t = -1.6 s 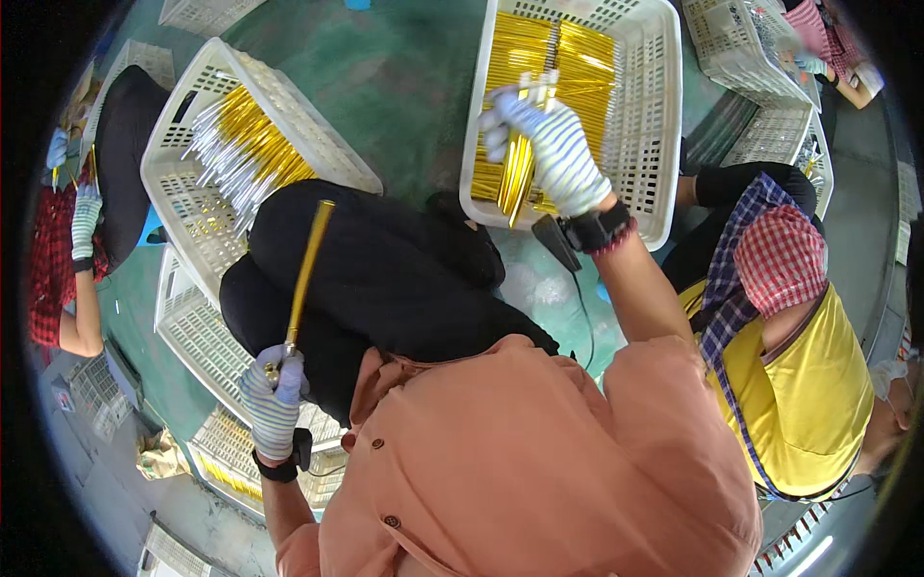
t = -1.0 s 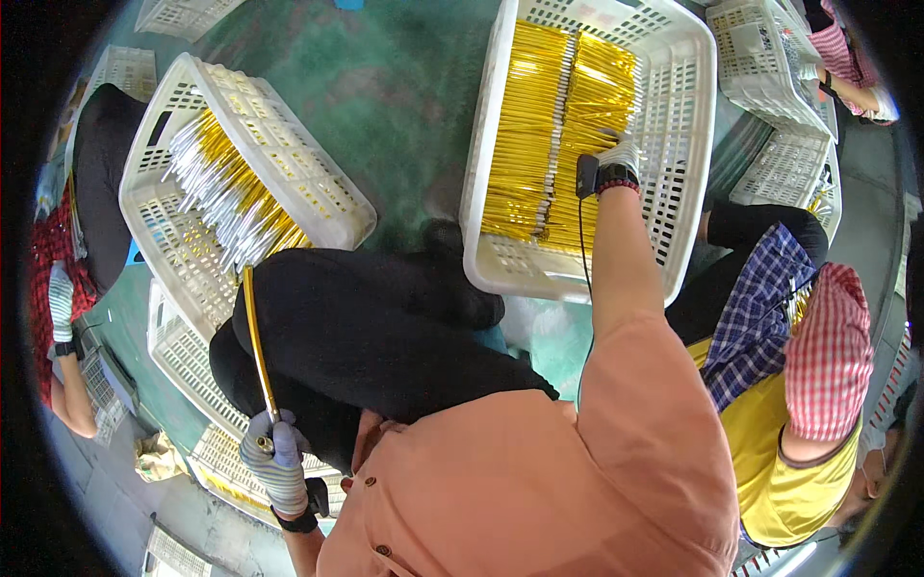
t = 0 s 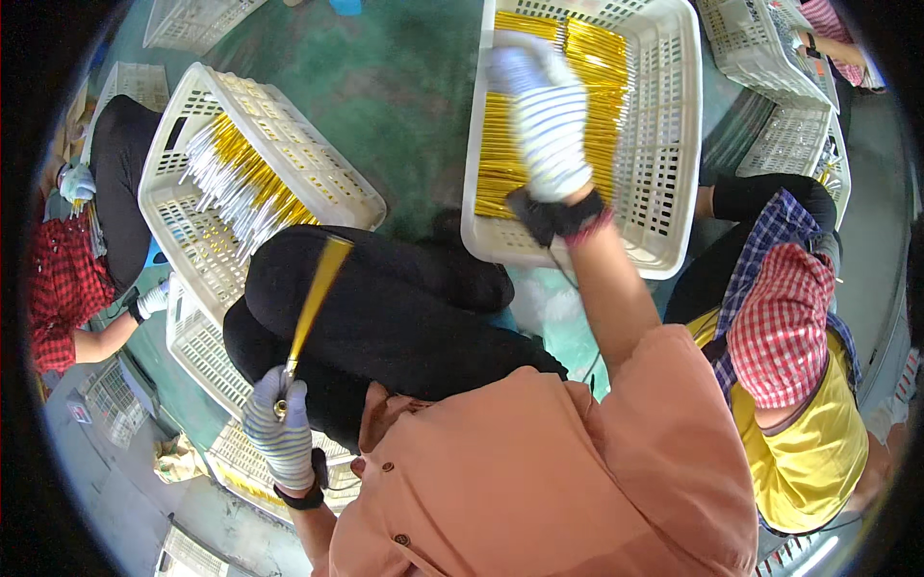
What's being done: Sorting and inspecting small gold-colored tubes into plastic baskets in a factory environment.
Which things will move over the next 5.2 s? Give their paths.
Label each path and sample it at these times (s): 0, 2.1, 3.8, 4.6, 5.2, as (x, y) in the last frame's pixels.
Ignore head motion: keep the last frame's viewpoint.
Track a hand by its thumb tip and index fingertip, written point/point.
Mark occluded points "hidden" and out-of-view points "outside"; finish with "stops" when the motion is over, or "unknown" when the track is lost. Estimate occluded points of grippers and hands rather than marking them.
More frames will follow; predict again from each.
bunch of gold tubes with silver ends: hidden hidden (280, 188) (202, 209) (338, 462)
white plastic basket of gold tubes: (583, 130) (583, 130) (583, 130) (545, 111) (567, 138)
left hand: (288, 383)/(282, 376) (278, 330)/(278, 332) (308, 201)/(296, 174) (231, 236)/(219, 227) (371, 426)/(352, 381)
right hand: (502, 63)/(488, 46) (668, 145)/(658, 146) (517, 159)/(525, 152) (481, 172)/(478, 148) (470, 160)/(471, 135)

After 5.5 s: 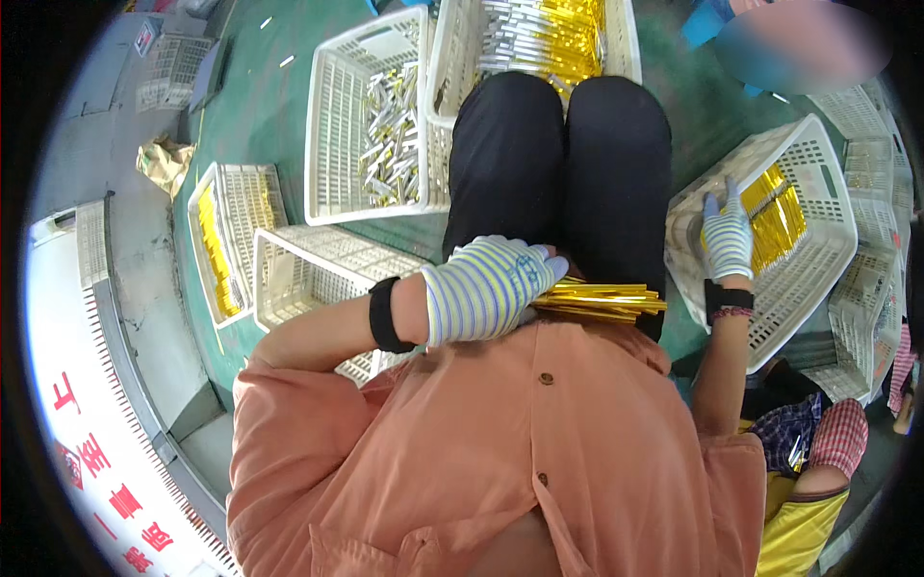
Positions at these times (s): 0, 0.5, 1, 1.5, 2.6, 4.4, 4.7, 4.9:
bunch of gold tubes with silver ends: (577, 299) (536, 295) stops
white plastic basket of gold tubes: (765, 238) (710, 240) stops
bunch of white-tipped gold tubes: hidden hidden hidden (692, 203) (689, 221) (602, 232) (734, 162) (671, 168)
left hand: (531, 306)/(559, 265) (546, 239)/(540, 237) (516, 193)/(537, 173) (473, 250)/(484, 232) (429, 210)/(424, 182) (550, 236)/(545, 207) (407, 185)/(411, 159) (493, 251)/(500, 226)
right hand: (714, 195)/(728, 180) (580, 263)/(577, 226) (565, 211)/(567, 195) (658, 228)/(657, 214) (671, 218)/(657, 200) (588, 253)/(585, 227) (720, 185)/(711, 150) (636, 171)/(633, 162)

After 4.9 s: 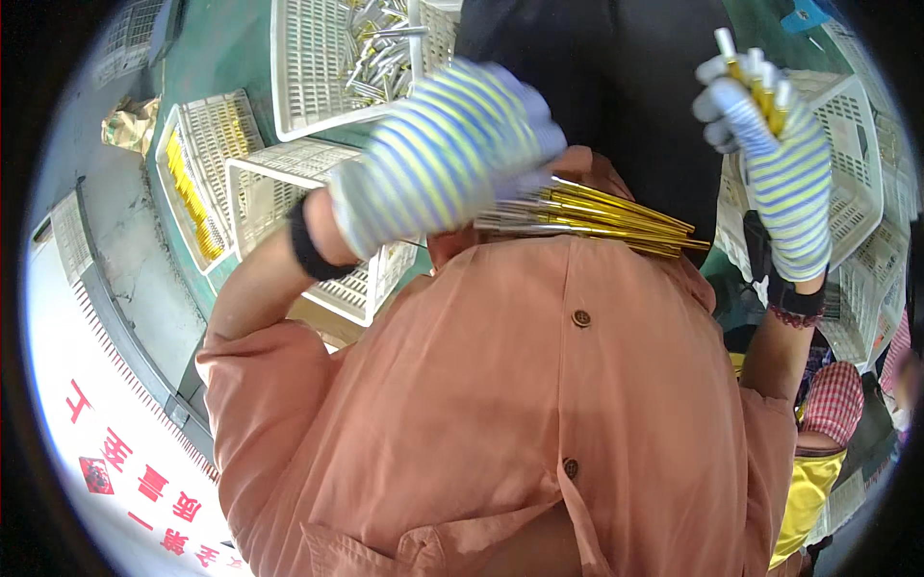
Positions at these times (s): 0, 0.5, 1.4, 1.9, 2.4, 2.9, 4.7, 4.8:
bunch of white-tipped gold tubes: (758, 94) (642, 172) (642, 197) (649, 195) (652, 182) (697, 207) (679, 166) (678, 167)
left hand: (528, 155)/(539, 124) (569, 162)/(560, 134) (573, 167)/(606, 132) (542, 145)/(528, 152) (549, 123)/(554, 113) (606, 118)/(596, 106) (582, 140)/(588, 118) (598, 136)/(610, 107)
right hand: (721, 86)/(708, 74) (619, 184)/(609, 168) (625, 212)/(636, 198) (619, 206)/(636, 190) (630, 193)/(642, 172) (675, 189)/(689, 160) (640, 183)/(665, 158) (639, 183)/(663, 157)

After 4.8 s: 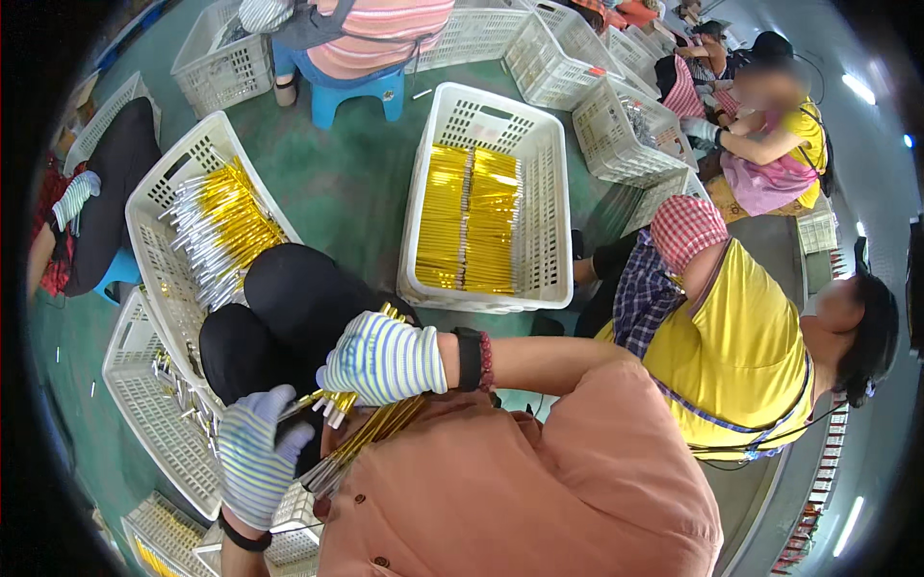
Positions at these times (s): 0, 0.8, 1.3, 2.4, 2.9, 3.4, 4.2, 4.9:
bunch of white-tipped gold tubes: (355, 371) (352, 394) (344, 385) (342, 371) (351, 362) (350, 358) (337, 361) (332, 379)
left hand: (298, 420)/(286, 404) (298, 435)/(298, 438) (302, 430)/(296, 421) (288, 428)/(276, 414) (287, 418)/(274, 398) (294, 406)/(284, 376) (292, 400)/(282, 389) (291, 424)/(279, 411)
right hand: (350, 404)/(341, 380) (343, 417)/(339, 402) (337, 411)/(332, 395) (331, 397)/(331, 386) (339, 384)/(340, 365) (339, 384)/(344, 366) (324, 396)/(329, 377) (322, 400)/(321, 388)

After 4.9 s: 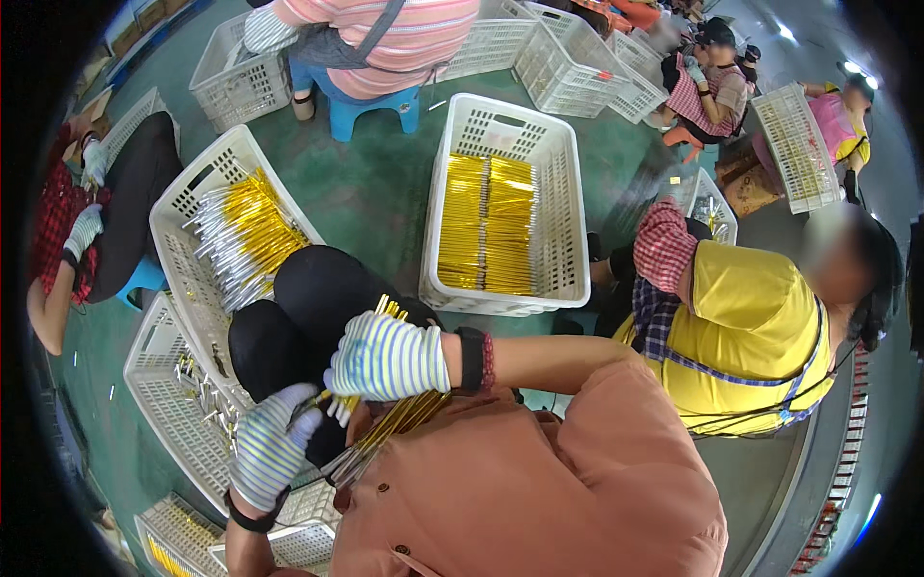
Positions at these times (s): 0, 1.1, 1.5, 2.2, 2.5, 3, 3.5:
bunch of white-tipped gold tubes: (361, 368) (360, 392) (389, 347) (398, 327) (383, 322) (363, 349) (361, 369)
left hand: (319, 410)/(307, 399) (313, 434)/(314, 432) (294, 378)/(301, 375) (313, 385)/(303, 386) (291, 387)/(293, 389) (327, 403)/(319, 381) (321, 428)/(335, 463)
right hand: (351, 388)/(350, 376) (352, 413)/(354, 399) (371, 351)/(373, 343) (381, 345)/(373, 331) (373, 336)/(359, 323) (346, 368)/(352, 356) (352, 410)/(355, 396)

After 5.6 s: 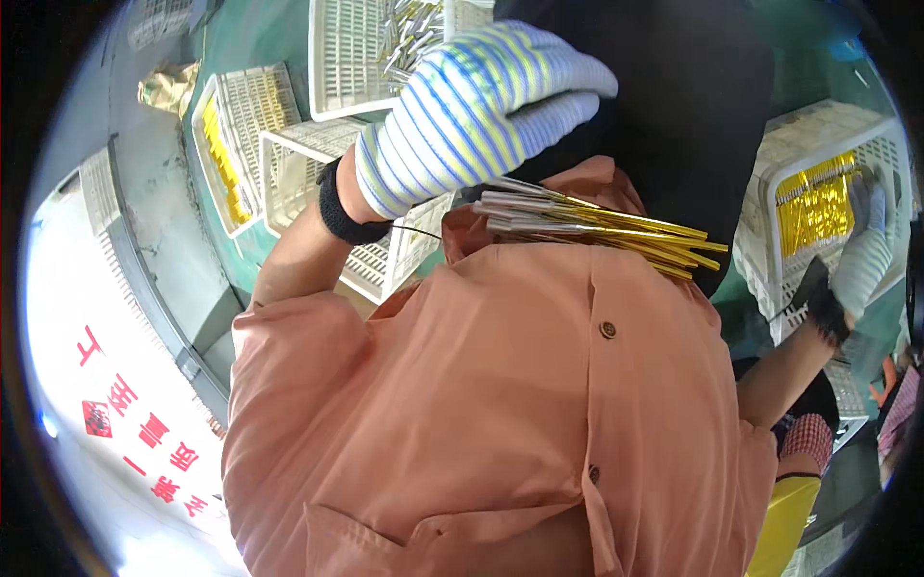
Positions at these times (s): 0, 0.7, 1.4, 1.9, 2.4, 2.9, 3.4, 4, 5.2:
bunch of white-tipped gold tubes: hidden hidden (760, 122) (616, 192) (745, 162) (653, 214) (640, 192) (656, 244) (629, 201)
left hand: (581, 99)/(608, 83) (581, 185)/(582, 167) (400, 83)/(400, 57) (596, 205)/(571, 169) (465, 207)/(441, 175) (564, 235)/(575, 212) (560, 167)/(549, 146) (562, 211)/(612, 173) (563, 195)/(548, 164)
right hand: (878, 194)/(875, 177) (627, 195)/(629, 177) (742, 120)/(742, 121) (613, 205)/(618, 182) (727, 193)/(717, 167) (637, 223)/(633, 197) (614, 196)/(629, 183) (631, 250)/(644, 226) (606, 218)/(610, 202)

